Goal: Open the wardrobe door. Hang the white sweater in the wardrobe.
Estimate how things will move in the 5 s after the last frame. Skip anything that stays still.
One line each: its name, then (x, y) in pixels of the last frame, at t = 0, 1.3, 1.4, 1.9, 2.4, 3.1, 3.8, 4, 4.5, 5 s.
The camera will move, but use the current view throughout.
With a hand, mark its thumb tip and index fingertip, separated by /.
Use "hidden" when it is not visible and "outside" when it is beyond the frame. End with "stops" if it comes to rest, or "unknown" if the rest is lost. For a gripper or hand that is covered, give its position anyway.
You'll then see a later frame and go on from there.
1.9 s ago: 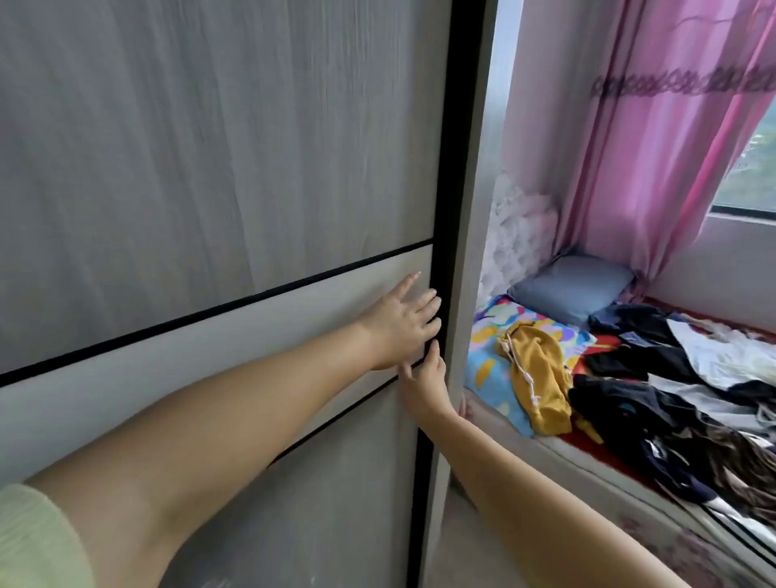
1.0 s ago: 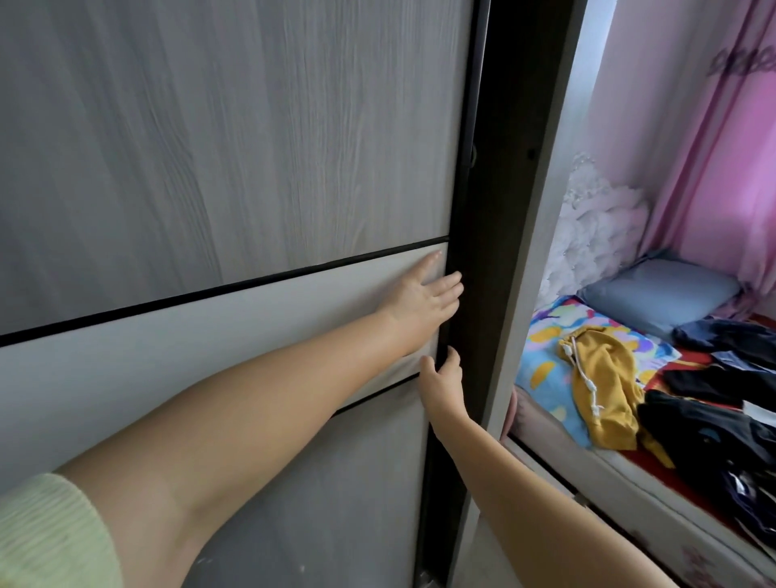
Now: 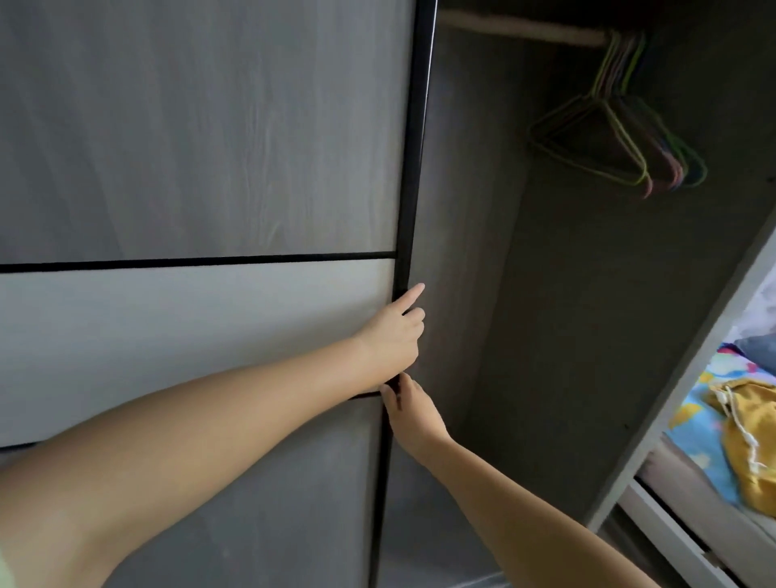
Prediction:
grey sliding wardrobe door: (200, 309) outside outside hidden hidden hidden hidden hidden hidden hidden
left hand: (392, 335)/(393, 333) (228, 382)/(220, 359) (260, 389)/(248, 363) (555, 435)/(531, 425) outside unknown
right hand: (384, 381)/(387, 385) (226, 412)/(238, 379) (261, 403)/(270, 378) (563, 456)/(565, 439) outside unknown

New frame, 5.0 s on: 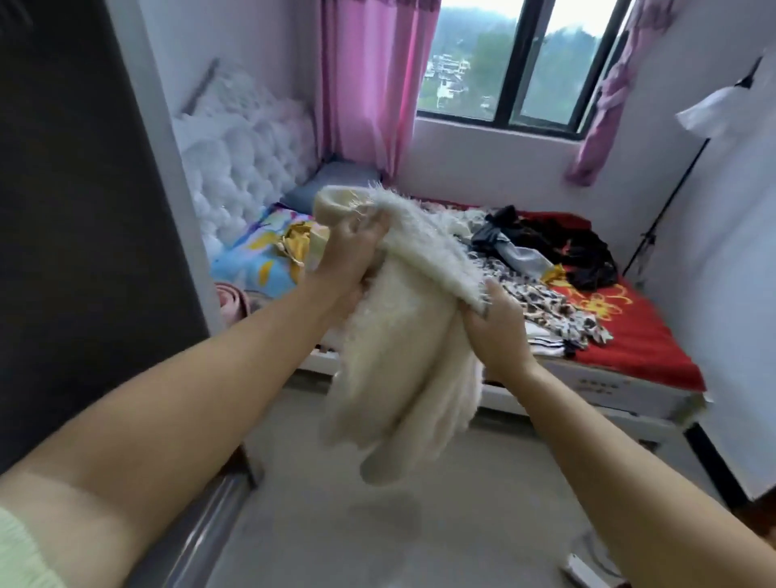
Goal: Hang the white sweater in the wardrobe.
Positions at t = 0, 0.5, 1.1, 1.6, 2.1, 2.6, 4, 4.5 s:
fluffy white sweater: (400, 333) (142, 476) (135, 408) (145, 401) (104, 395) (15, 357) (0, 399) (49, 439)
lime green hanger: outside outside outside outside outside outside (65, 241) (101, 191)
left hand: (394, 209)/(392, 211) (186, 305)/(196, 312) (55, 352)/(79, 348) (102, 275)/(83, 285) outside outside outside outside
right hand: (463, 300)/(467, 298) (184, 364)/(167, 322) (153, 307)/(119, 291) (110, 312)/(132, 317) (66, 216)/(32, 222) outside outside (74, 152)/(54, 182)

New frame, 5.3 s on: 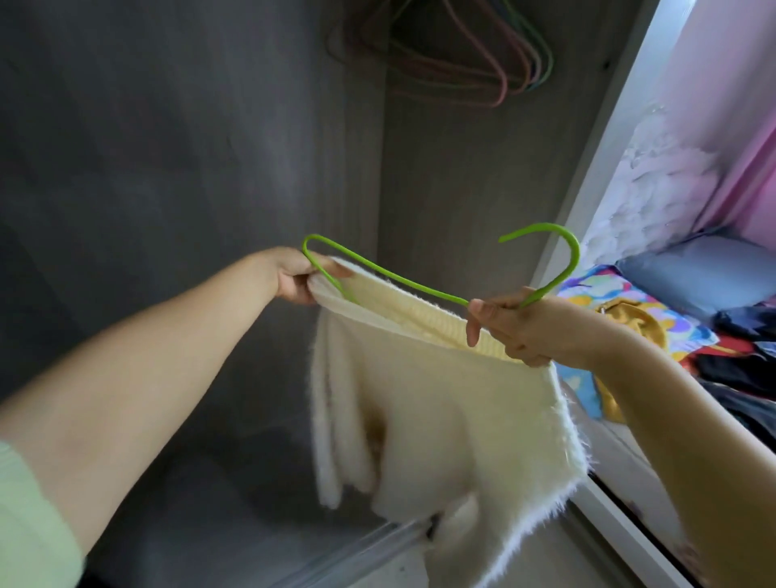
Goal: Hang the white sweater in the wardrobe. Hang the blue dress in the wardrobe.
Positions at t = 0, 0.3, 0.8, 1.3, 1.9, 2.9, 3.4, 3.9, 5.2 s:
fluffy white sweater: (443, 418) (464, 432) (451, 461) (441, 474) (289, 437) outside outside outside hidden
lime green hanger: (455, 309) (470, 316) (445, 328) (430, 323) (285, 235) outside outside outside hidden
left hand: (344, 281)/(352, 275) (345, 292)/(345, 289) (384, 272)/(385, 276) (374, 308)/(373, 305) (258, 325)/(258, 327) outside outside outside outside
right hand: (465, 300)/(469, 342) (472, 313)/(486, 355) (439, 321)/(448, 355) (413, 321)/(414, 334) (290, 237)/(296, 252) outside outside (33, 37)/(48, 52) outside

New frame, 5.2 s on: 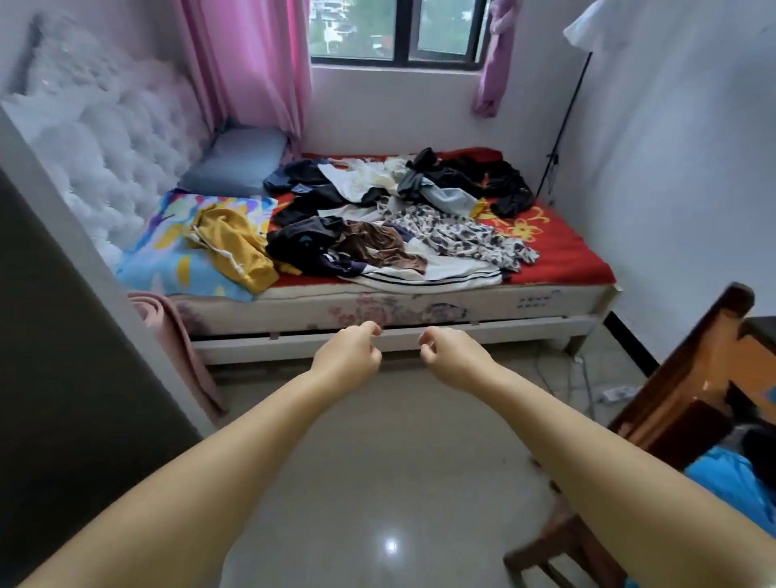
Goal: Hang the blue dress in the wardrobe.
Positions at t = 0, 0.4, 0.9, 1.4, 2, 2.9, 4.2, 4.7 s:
blue sleeveless dress: (734, 485) (734, 485) (734, 485) (734, 485) outside outside (239, 493) (123, 427)
left hand: (372, 344)/(379, 327) (542, 439)/(556, 419) outside/(763, 581) outside (681, 570)/(684, 576) outside (17, 584)/(80, 573) outside
right hand: (425, 342)/(422, 342) (626, 484)/(613, 478) outside outside outside outside (124, 306)/(135, 290) outside

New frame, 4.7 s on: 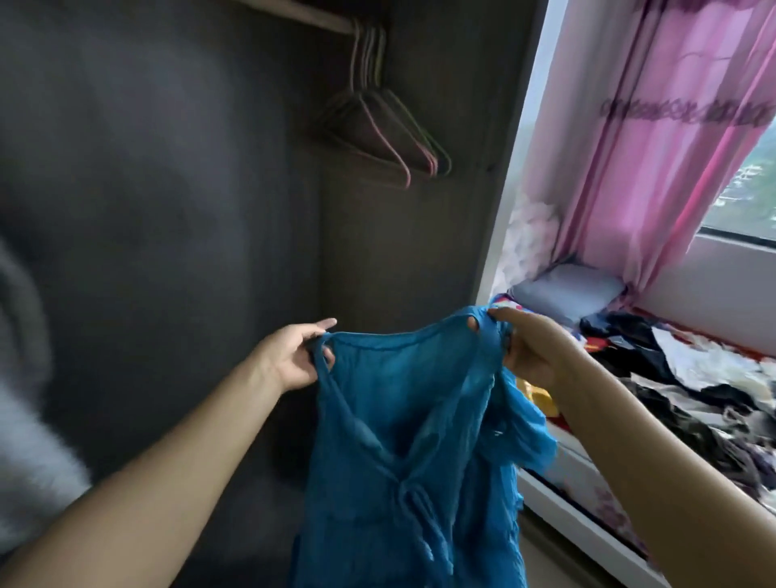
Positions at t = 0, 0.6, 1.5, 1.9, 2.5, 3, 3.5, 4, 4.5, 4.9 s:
blue sleeveless dress: (412, 461) (314, 336) (280, 344) (282, 398) (277, 444) (280, 425) (330, 444) (380, 435) (398, 446) (371, 430)
pink hanger: (366, 139) (344, 124) (344, 236) (330, 212) (346, 226) (336, 226) (376, 341) (416, 339) (417, 325) (354, 293)
left hand: (325, 336)/(337, 322) (298, 204)/(310, 194) (262, 230)/(272, 220) (272, 248)/(286, 244) (249, 256)/(267, 247) (251, 243)/(274, 245) (203, 299)/(216, 278) (231, 295)/(242, 276) (292, 295)/(300, 289) (273, 268)/(267, 293)
right hand: (481, 313)/(473, 315) (398, 141)/(396, 141) (379, 214)/(364, 222) (411, 221)/(396, 252) (433, 220)/(417, 257) (426, 228)/(415, 272) (381, 302)/(374, 332) (417, 305)/(430, 333) (410, 290)/(400, 301) (406, 302)/(386, 292)

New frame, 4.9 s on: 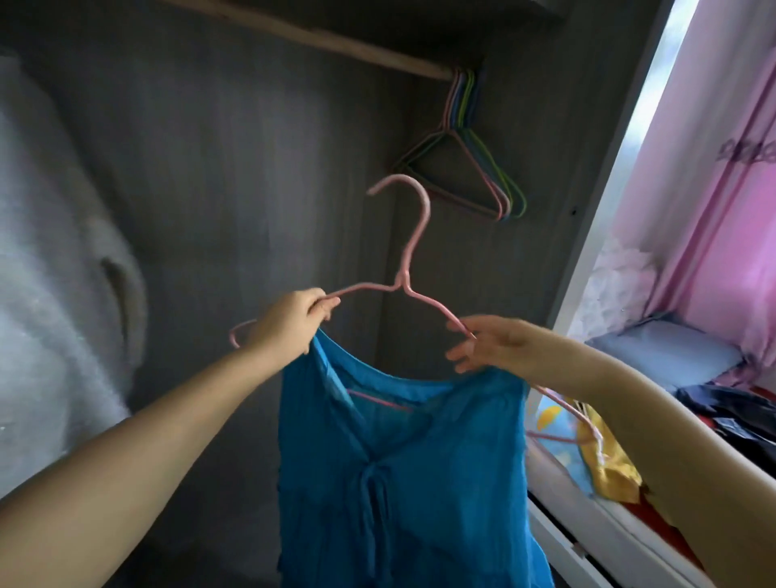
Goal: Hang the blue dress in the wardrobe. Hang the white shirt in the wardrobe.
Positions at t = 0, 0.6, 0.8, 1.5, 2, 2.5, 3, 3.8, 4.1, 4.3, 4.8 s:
blue sleeveless dress: (406, 485) (278, 349) (163, 274) (100, 299) (92, 336) hidden hidden hidden hidden hidden hidden
pink hanger: (406, 333) (248, 192) (95, 71) outside outside hidden hidden hidden hidden hidden hidden
left hand: (334, 295)/(325, 319) (312, 316)/(271, 260) (284, 275)/(200, 222) (127, 287)/(71, 249) (316, 318)/(293, 256) (657, 559)/(685, 540) unknown
right hand: (462, 349)/(442, 335) (340, 237)/(317, 227) (231, 140)/(205, 123) (75, 143)/(69, 134) (369, 299)/(361, 285) outside unknown

